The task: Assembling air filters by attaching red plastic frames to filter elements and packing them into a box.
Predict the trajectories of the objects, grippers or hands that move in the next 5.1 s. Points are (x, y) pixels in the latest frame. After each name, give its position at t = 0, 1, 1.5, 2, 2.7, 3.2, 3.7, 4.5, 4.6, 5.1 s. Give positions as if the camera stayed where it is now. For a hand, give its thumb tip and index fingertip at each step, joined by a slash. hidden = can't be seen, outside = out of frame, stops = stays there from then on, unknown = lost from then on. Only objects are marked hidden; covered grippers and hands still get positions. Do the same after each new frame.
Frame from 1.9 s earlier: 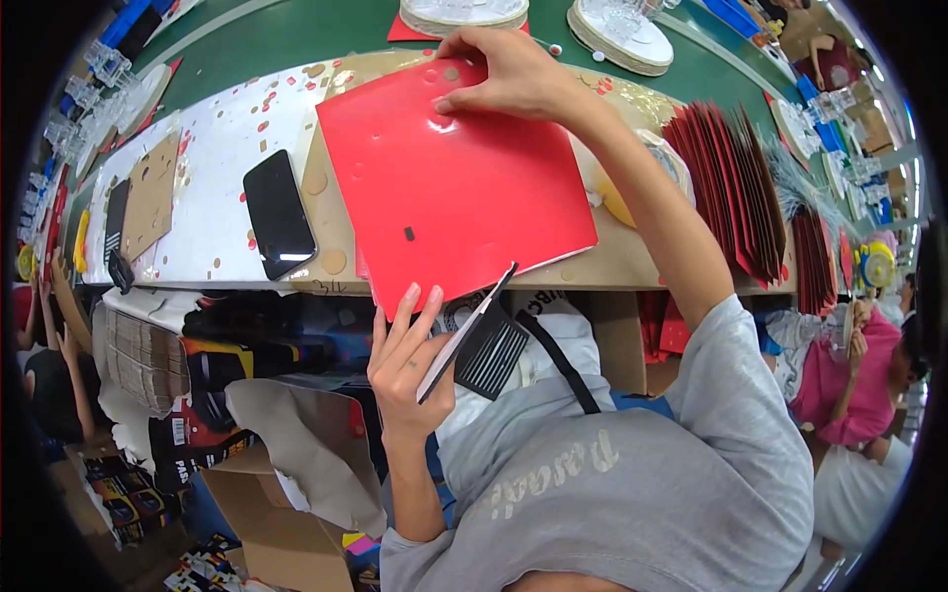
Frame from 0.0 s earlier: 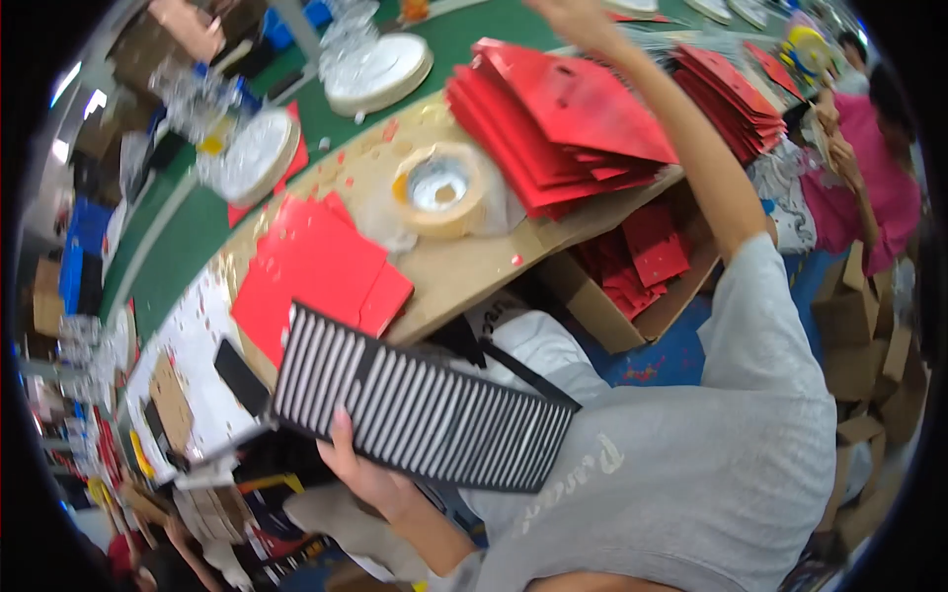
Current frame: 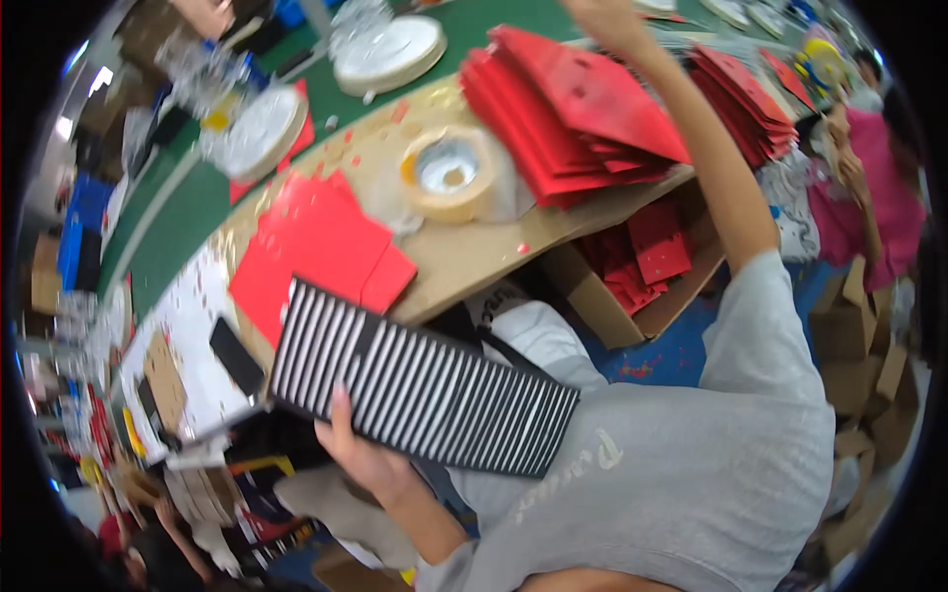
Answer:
black striped foam pad sheet with white backing: (415, 388) (403, 399) (377, 409) (370, 406) (381, 405) (386, 406) (378, 413) (404, 371) (412, 368) (413, 316)
glossy red sheet with holes: (307, 252) (307, 252) (307, 252) (307, 252) (322, 283) (291, 283) (223, 261) (609, 108) (601, 111) (602, 93)
small black foam pad: hidden hidden (296, 313) (302, 325) (303, 320) (301, 324) (256, 310) (615, 125) (615, 132) hidden
left hand: (340, 394)/(324, 372) (422, 427)/(363, 406) (373, 428)/(361, 411) (362, 417)/(357, 411) (358, 403)/(355, 399) (356, 400)/(353, 392) (345, 418)/(340, 408) (347, 390)/(334, 361) (354, 384)/(337, 355) (383, 351)/(370, 319)
right hand: outside (426, 368)/(414, 354) (304, 308)/(294, 304) (306, 322)/(300, 319) (276, 217)/(274, 206) (256, 229)/(248, 197) (188, 214)/(208, 192) (569, 19)/(596, 48) (556, 37)/(583, 61) (436, 293)/(423, 258)

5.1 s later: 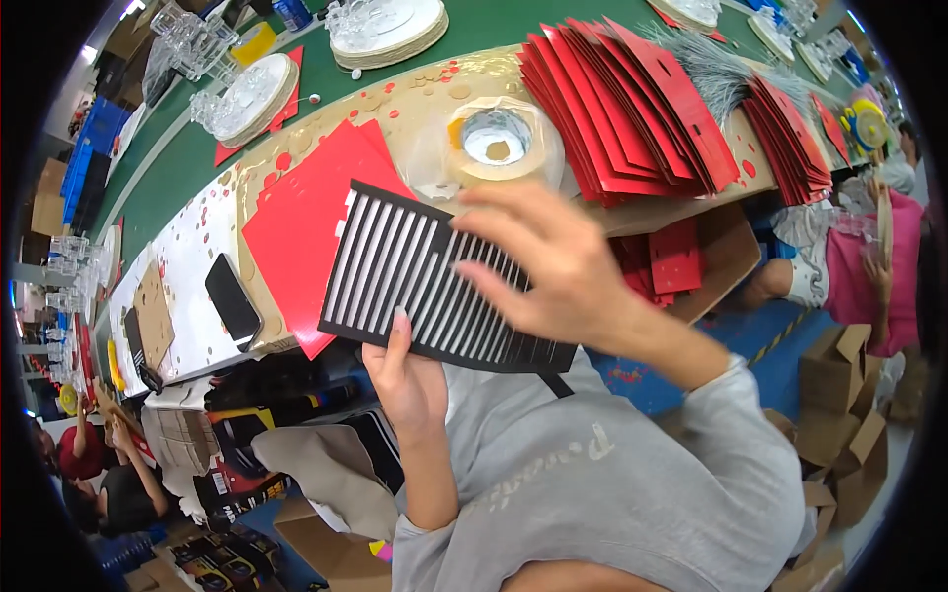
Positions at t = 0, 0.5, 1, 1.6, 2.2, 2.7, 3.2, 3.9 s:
black striped foam pad sheet with white backing: (437, 284) (397, 341) (356, 364) (381, 390) (389, 395) (393, 394) (393, 393) (363, 353)
small black foam pad: hidden hidden (350, 269) (336, 313) (374, 348) (368, 348) (368, 348) (309, 282)
left hand: (399, 317)/(388, 279) (406, 372)/(357, 330) (351, 404)/(312, 368) (368, 419)/(381, 378) (371, 422)/(384, 382) (381, 408)/(381, 377) (378, 412)/(384, 381) (355, 393)/(350, 359)
right hand: (474, 267)/(471, 227) (421, 311)/(410, 291) (360, 261)/(352, 260) (349, 303)/(335, 300) (392, 343)/(372, 343) (388, 341)/(369, 342) (383, 348)/(367, 342) (320, 282)/(311, 277)

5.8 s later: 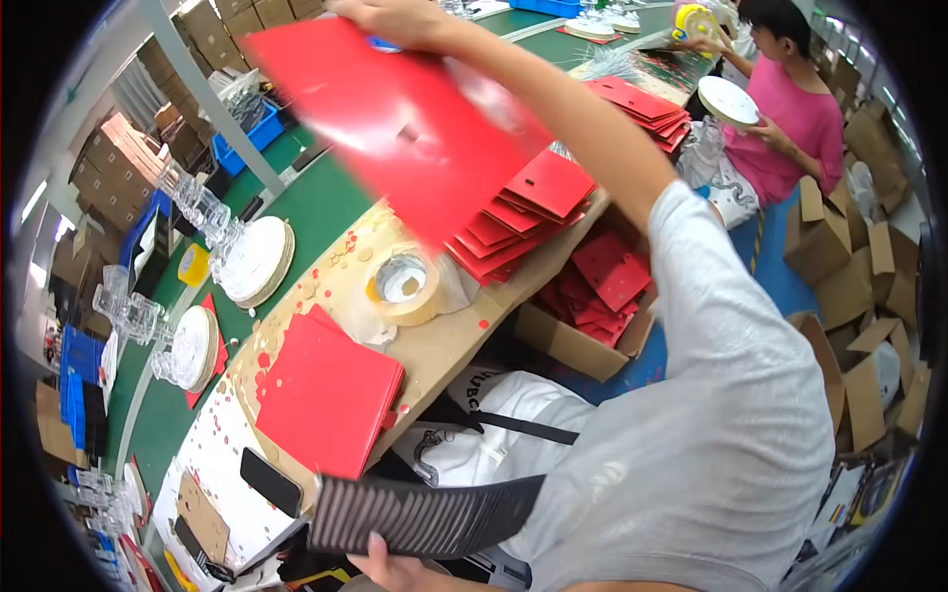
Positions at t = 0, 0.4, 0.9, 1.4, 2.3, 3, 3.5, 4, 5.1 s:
black striped foam pad sheet with white backing: (422, 518) (428, 429) (405, 425) (407, 467) (408, 495) (417, 487) (416, 486) (375, 497) (390, 463)
glossy red sheet with holes: (400, 126) (510, 169) stops
glossy red sheet with holes: (326, 397) (326, 397) (326, 397) (326, 397) (326, 397) (302, 424) (306, 411) (318, 379) (537, 100)
small black foam pad: hidden hidden hidden hidden (323, 446) (324, 444) (324, 444) (315, 421) hidden
left hand: (374, 535)/(343, 505) (371, 451)/(345, 429) (419, 456)/(375, 427) (428, 496)/(381, 471) (399, 508)/(383, 482) (399, 499)/(385, 474) (393, 493)/(381, 472) (325, 543)/(313, 523) (298, 455)/(299, 441)
right hand: (349, 36)/(339, 26) (448, 122)/(450, 113) (405, 391)/(387, 378) (392, 424)/(381, 421) (338, 438)/(328, 437) (288, 365)/(266, 341) (262, 347)/(263, 337) (265, 325)/(261, 317) outside/(426, 3)

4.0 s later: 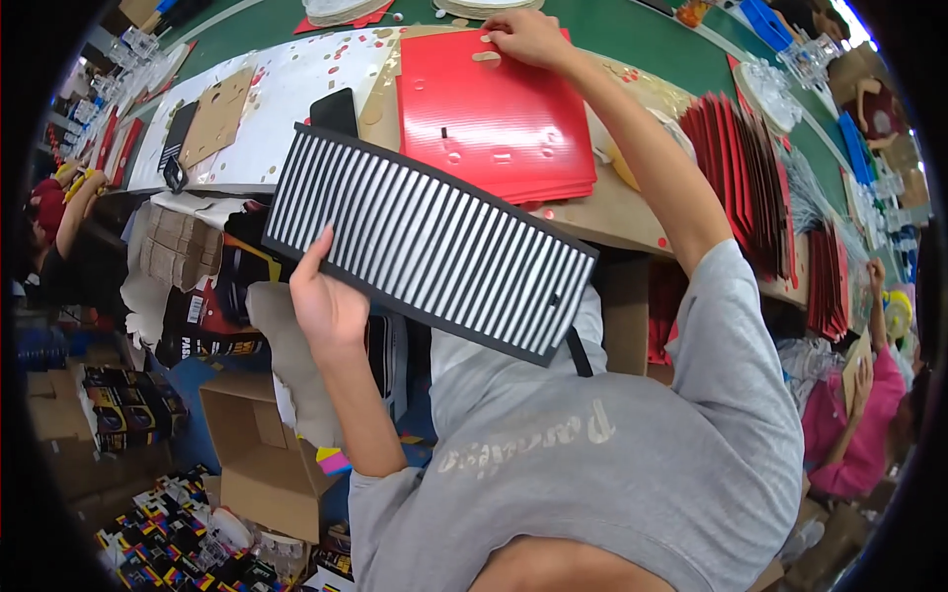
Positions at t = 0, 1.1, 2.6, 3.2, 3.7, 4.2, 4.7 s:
black striped foam pad sheet with white backing: (422, 244) (460, 233) (508, 133) (458, 119) (447, 130) (397, 401) (461, 360)
glossy red sheet with holes: (492, 111) (824, 193) (785, 197) stops
small black foam pad: hidden hidden hidden hidden (523, 207) (440, 124) (421, 153)
left hand: (324, 234)/(332, 207) (409, 137)/(413, 130) (440, 83)/(458, 73) (469, 179)/(478, 167) (487, 209)/(470, 184) (439, 306)/(438, 292) (446, 243)/(446, 233)
right hand: (491, 32)/(488, 25) (863, 74)/(847, 68) (574, 210)/(575, 175) (537, 210)/(551, 174) (534, 217)/(539, 195) (449, 116)/(451, 110) (425, 149)/(430, 146)

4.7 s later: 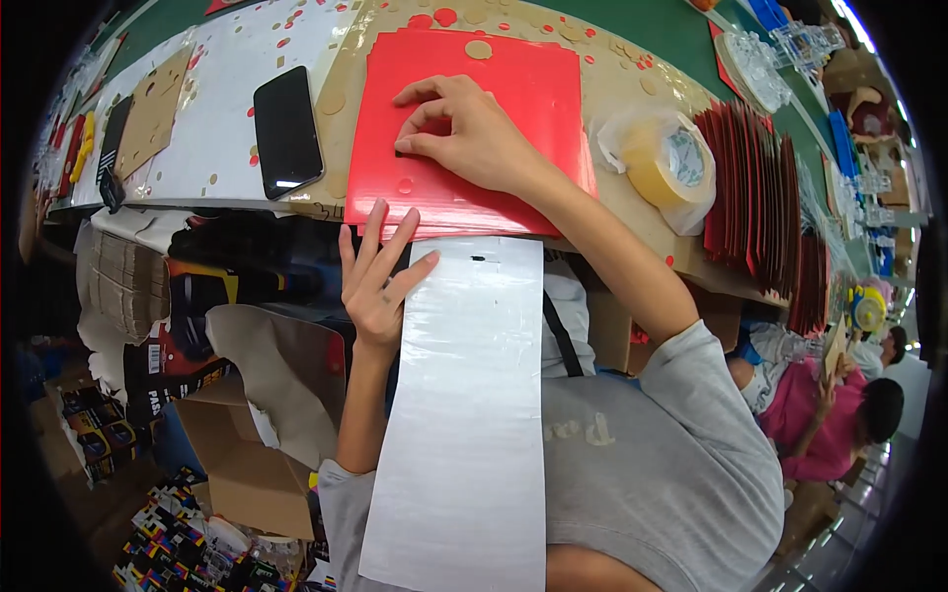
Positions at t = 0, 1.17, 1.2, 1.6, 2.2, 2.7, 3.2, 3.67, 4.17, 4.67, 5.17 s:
black striped foam pad sheet with white backing: (462, 407) (467, 390) (470, 385) (353, 406) (348, 252) (351, 245) (358, 246) (346, 261) (488, 326) (806, 169) (855, 280)
glossy red sheet with holes: (462, 136) (458, 102) (470, 99) (737, 14) (745, 191) (755, 199) (731, 191) (755, 199) (792, 215) stops
small black foam pad: (398, 151) (388, 150) (402, 142) (759, 21) (741, 196) (745, 208) (721, 196) (750, 213) (787, 232) hidden hidden
left hand: (435, 270)/(434, 255) (434, 247)/(430, 245) (434, 247)/(431, 244) (339, 333)/(324, 320) (405, 348)/(398, 330) (407, 339)/(402, 323) (415, 337)/(407, 318) (408, 350)/(395, 336) (491, 426)/(476, 387) unknown
right hand: (404, 148)/(410, 141) outside outside unknown

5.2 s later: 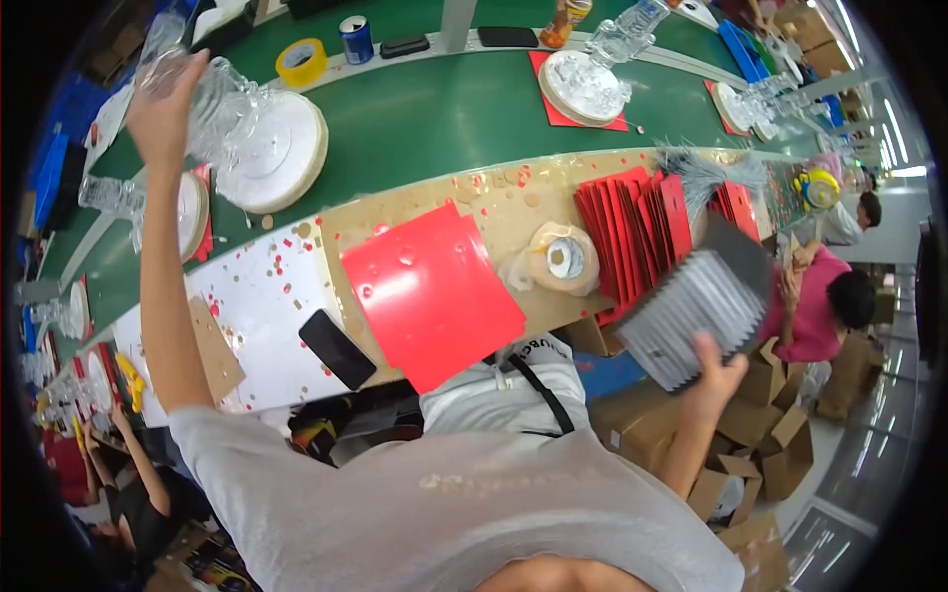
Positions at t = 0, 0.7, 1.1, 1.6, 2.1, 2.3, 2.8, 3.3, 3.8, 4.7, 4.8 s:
black striped foam pad sheet with white backing: (693, 308) (723, 290) (584, 382) (586, 416) (612, 413) (598, 407) (576, 393) (559, 393) (561, 402) (551, 409) (555, 413)
clear plastic tower on round white base: (237, 126) (448, 300) (469, 330) stops
left hand: (182, 67)/(168, 69) (395, 329)/(344, 288) (514, 436)/(494, 399) (583, 426)/(582, 414) (612, 420)/(606, 409) (588, 413)/(583, 404) (563, 408)/(557, 404) (542, 411)/(539, 407) (553, 412)/(541, 400) (531, 400)/(529, 395) (537, 399)/(535, 395)
right hand: (702, 335)/(710, 319) (712, 380)/(724, 334) (614, 415)/(607, 399) (609, 417)/(628, 396) (617, 414)/(621, 396) (616, 407)/(618, 382) (593, 400)/(589, 395) (579, 404)/(573, 399) (578, 407)/(570, 411) (570, 415)/(565, 414) (580, 414)/(572, 411)

